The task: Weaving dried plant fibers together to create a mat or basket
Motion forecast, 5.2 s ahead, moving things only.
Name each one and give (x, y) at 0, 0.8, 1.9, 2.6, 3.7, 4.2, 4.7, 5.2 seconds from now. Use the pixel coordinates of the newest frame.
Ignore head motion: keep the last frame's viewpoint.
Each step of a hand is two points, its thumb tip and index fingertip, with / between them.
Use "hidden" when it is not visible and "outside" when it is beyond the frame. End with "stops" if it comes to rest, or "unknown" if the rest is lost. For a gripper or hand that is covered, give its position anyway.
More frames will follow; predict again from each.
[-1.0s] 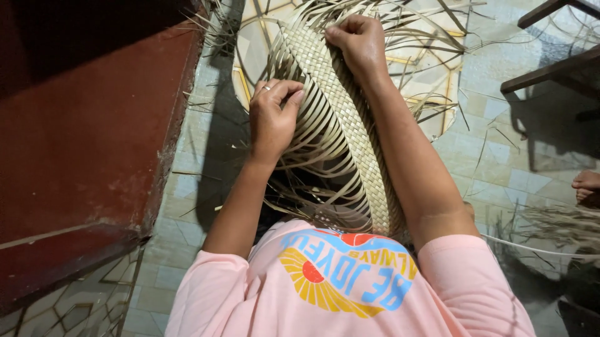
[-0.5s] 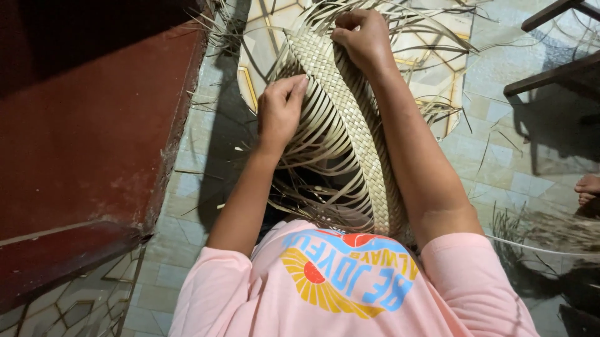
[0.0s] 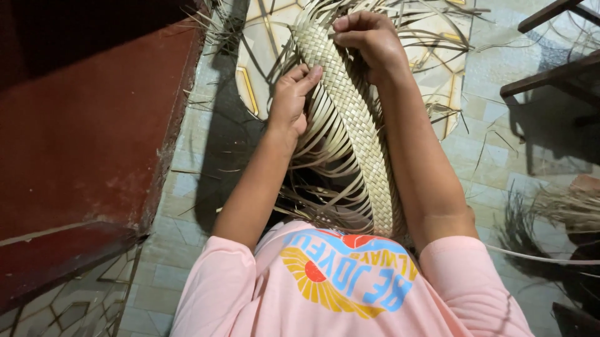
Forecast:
woven dried-fiber strip with loose strands: (356, 120) (357, 117) (354, 114) (353, 115) (354, 109) (354, 111) (350, 110) (354, 106)
left hand: (321, 69)/(319, 75) (321, 71)/(324, 67) (307, 67)/(311, 55) (308, 68)/(310, 64) (306, 59)/(306, 45) (311, 62)/(312, 51) (303, 63)/(305, 74) (299, 60)/(301, 58)
right hand: (336, 40)/(336, 27) (332, 17)/(337, 4) (351, 6)/(350, 13) (332, 28)/(339, 24) (358, 15)/(361, 25) (340, 25)/(336, 20) (330, 12)/(334, 14) (346, 5)/(350, 11)

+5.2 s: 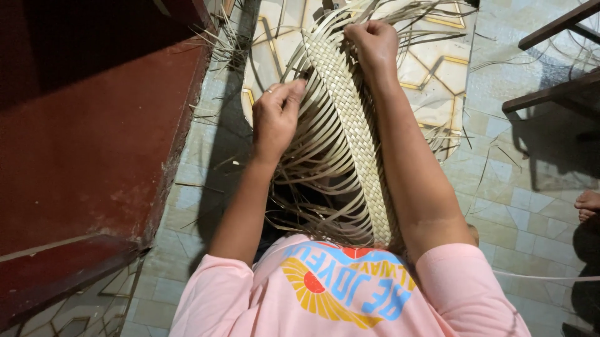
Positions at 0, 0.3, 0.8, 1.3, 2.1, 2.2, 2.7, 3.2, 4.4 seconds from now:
left hand: (301, 87)/(303, 83) (304, 80)/(302, 70) (305, 83)/(307, 74) (303, 84)/(304, 81) (308, 71)/(307, 63) (307, 71)/(307, 63) (309, 71)/(310, 64) (304, 74)/(306, 70) (303, 64)/(303, 60)
right hand: (348, 32)/(351, 38) (346, 45)/(352, 34) (332, 36)/(332, 32) (332, 30)/(336, 33) (330, 35)/(327, 31) (328, 35)/(327, 34) (326, 30)/(330, 28) (330, 31)/(333, 27) (332, 26)/(336, 27)

